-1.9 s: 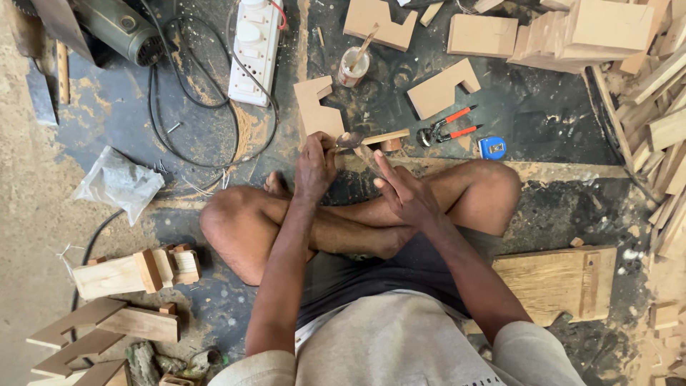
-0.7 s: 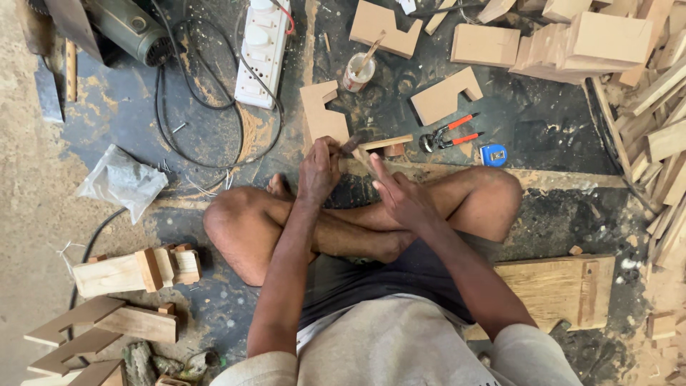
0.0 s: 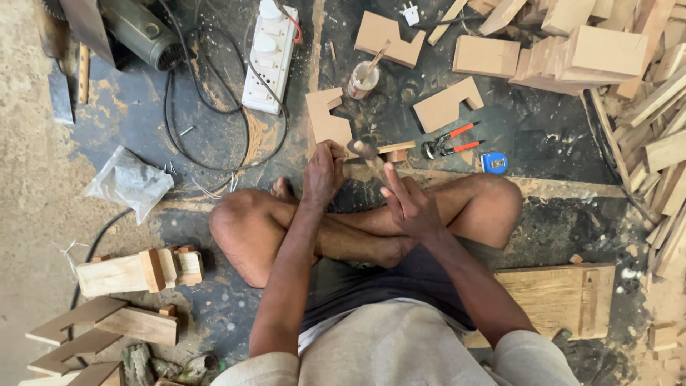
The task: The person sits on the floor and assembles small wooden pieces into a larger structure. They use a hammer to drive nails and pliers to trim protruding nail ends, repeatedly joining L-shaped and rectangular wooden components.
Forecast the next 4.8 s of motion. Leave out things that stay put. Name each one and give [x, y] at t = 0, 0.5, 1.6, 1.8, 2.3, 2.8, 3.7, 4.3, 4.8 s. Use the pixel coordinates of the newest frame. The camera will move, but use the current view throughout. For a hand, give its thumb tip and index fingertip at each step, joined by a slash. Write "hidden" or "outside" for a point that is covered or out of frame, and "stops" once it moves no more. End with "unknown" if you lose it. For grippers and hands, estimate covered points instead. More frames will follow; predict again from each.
wooden-handled hammer: [374, 164] [368, 163] [373, 134] [364, 132] stops
left hand: [341, 154]/[334, 147] [341, 154]/[335, 145] [326, 145]/[314, 129] [329, 129]/[301, 124] [347, 130]/[335, 123] [347, 133]/[337, 125] [350, 136]/[338, 124] stops
right hand: [385, 191]/[389, 164] [380, 189]/[382, 159] [351, 166]/[383, 123] [345, 158]/[373, 115] [344, 160]/[373, 117] [345, 159]/[372, 114] [351, 160]/[371, 115] [344, 161]/[367, 117] [353, 158]/[367, 120]

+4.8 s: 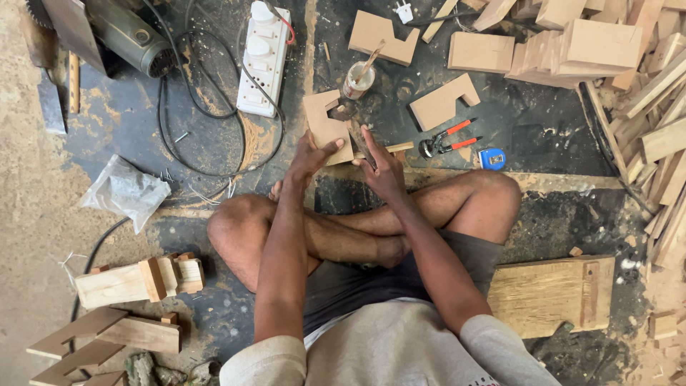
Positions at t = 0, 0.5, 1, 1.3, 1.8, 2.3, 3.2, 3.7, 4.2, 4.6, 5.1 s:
wooden-handled hammer: [356, 131] [355, 130] [355, 131] [355, 131] [373, 143] [370, 166] [391, 179] [366, 169] [389, 177] [386, 179] [367, 166]
right hand: [350, 158]/[363, 119] [353, 158]/[363, 118] [352, 157]/[364, 119] [351, 160]/[364, 120] [375, 170]/[385, 137] [380, 191]/[382, 163] [388, 196]/[403, 172] [377, 196]/[379, 167] [384, 197]/[400, 175] [383, 191]/[394, 171] [375, 194]/[376, 168]

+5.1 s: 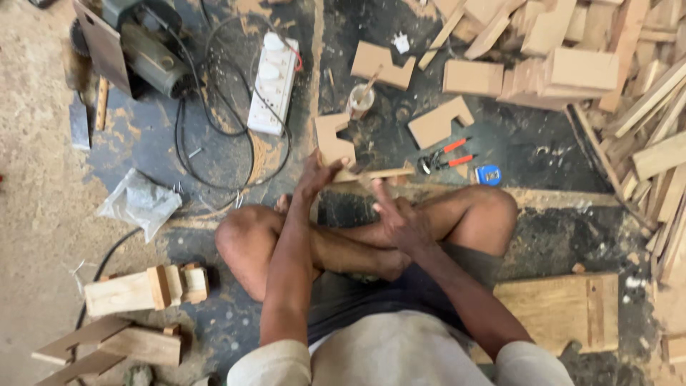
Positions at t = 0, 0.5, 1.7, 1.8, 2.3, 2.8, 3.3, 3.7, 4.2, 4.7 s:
wooden-handled hammer: [369, 183] [363, 186] [372, 188] [366, 187] [393, 201] [409, 189] stops
wooden plank assembly with notched sides: [354, 164] [353, 164] [353, 164] [352, 164] [347, 164] [348, 216] [340, 222] [324, 231] [237, 263] [203, 325]
left hand: [351, 156]/[339, 139] [349, 152]/[341, 141] [343, 150]/[341, 145] [344, 148]/[342, 144] [311, 145]/[325, 144] [282, 183]/[310, 166] [289, 194]/[302, 174] [336, 255]/[324, 221] [264, 266]/[246, 249] [229, 312]/[208, 310]
right hand: [377, 211]/[378, 185] [376, 211]/[373, 184] [379, 210]/[381, 187] [377, 211]/[375, 184] [395, 222]/[418, 195] [408, 224]/[372, 201] [366, 253]/[361, 202] [350, 254]/[348, 200] [378, 188]/[380, 150] [385, 150]/[389, 129]

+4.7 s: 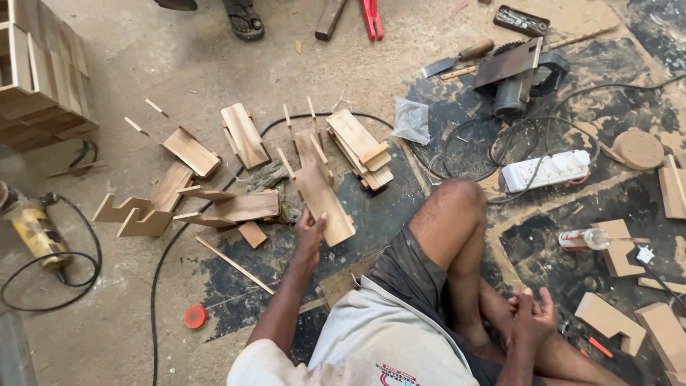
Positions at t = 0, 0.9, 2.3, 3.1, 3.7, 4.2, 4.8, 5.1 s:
wooden plank assembly with notched sides: [319, 196] [296, 194] [326, 197] stops
notched MDF piece: [611, 321] [611, 321] [611, 321] [591, 312] [593, 308] [564, 314] [517, 312] [499, 316]
notched MDF piece: hidden hidden hidden [594, 320] [602, 318] [585, 332] [523, 320] [506, 323]
left hand: [327, 212]/[317, 197] [299, 208]/[278, 206] [389, 185]/[385, 176] [393, 199]/[376, 174] [421, 214]/[415, 177] [514, 333]/[569, 282] [477, 337]/[519, 290] [459, 338]/[505, 298]
right hand: [528, 285]/[543, 281] [511, 277]/[530, 271] [512, 287]/[534, 283] [540, 293]/[621, 315] [580, 330]/[607, 332] [560, 360]/[551, 310] [480, 336]/[510, 300] [465, 338]/[495, 305]

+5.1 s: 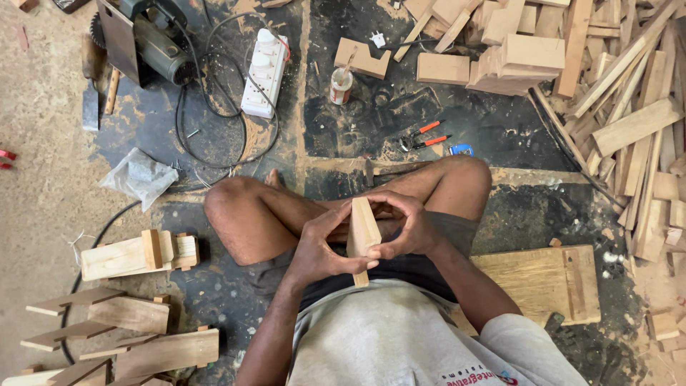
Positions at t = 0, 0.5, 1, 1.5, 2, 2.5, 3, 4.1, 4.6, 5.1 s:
wooden-handled hammer: [392, 169] [392, 169] [392, 169] [392, 169] [384, 164] [384, 146] [372, 180] [505, 183] [489, 206] [474, 216]
notched MDF piece: [359, 236] [324, 241] [308, 233] [311, 239] [305, 236] [289, 203] [333, 218] [183, 223] [160, 153] [341, 130]
notched MDF piece: [370, 227] [384, 216] [432, 119] [454, 122] stops
left hand: [371, 262]/[358, 199] [314, 250]/[333, 209] [299, 229]/[317, 218] [307, 240]/[304, 225] [321, 242]/[301, 214] [311, 227]/[264, 193] [351, 244]/[311, 202] [228, 249]/[136, 207] [215, 220]/[173, 169] [322, 182]/[301, 101]
right hand: [376, 252]/[366, 200] [410, 190]/[379, 161] [451, 125]/[465, 109] [391, 154]/[392, 136] [389, 171]/[388, 159] [385, 162]/[396, 141] [361, 208]/[368, 191] [485, 189]/[488, 191] [476, 197]/[479, 201] [462, 211]/[480, 216]

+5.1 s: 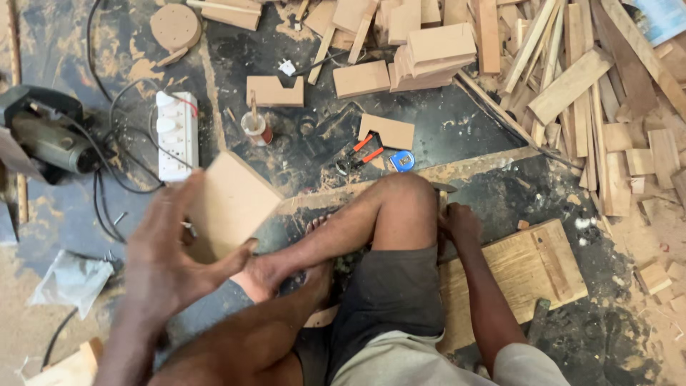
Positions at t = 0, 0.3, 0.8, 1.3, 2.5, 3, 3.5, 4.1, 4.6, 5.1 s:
wooden-handled hammer: [443, 212] [443, 210] [445, 207] [445, 207] [445, 207] [445, 207] [445, 207] [445, 207] [445, 207] [466, 222]
notched MDF piece: [230, 206] [281, 193] [282, 192] [278, 197] [275, 205] [276, 207] [278, 209] [290, 195] [304, 192] [308, 192]
notched MDF piece: [362, 32] [362, 32] [362, 32] [362, 32] [362, 32] [368, 35] [361, 92] [305, 208] [281, 191] [281, 191]
left hand: [249, 247]/[195, 175] [287, 229]/[260, 160] [290, 222]/[263, 165] [289, 226]/[259, 174] [288, 234]/[258, 185] [288, 235]/[258, 189] [288, 236]/[261, 190] [296, 218]/[271, 183] [313, 212]/[292, 184] [316, 211]/[296, 184]
right hand: [432, 207]/[451, 207] [415, 163]/[427, 149] [399, 172]/[398, 131] [387, 163]/[392, 129] [330, 108]/[332, 99] [365, 66]/[376, 68] [387, 127]/[385, 131] [316, 217]/[324, 220] [390, 178]/[389, 166] [459, 231]/[470, 227]

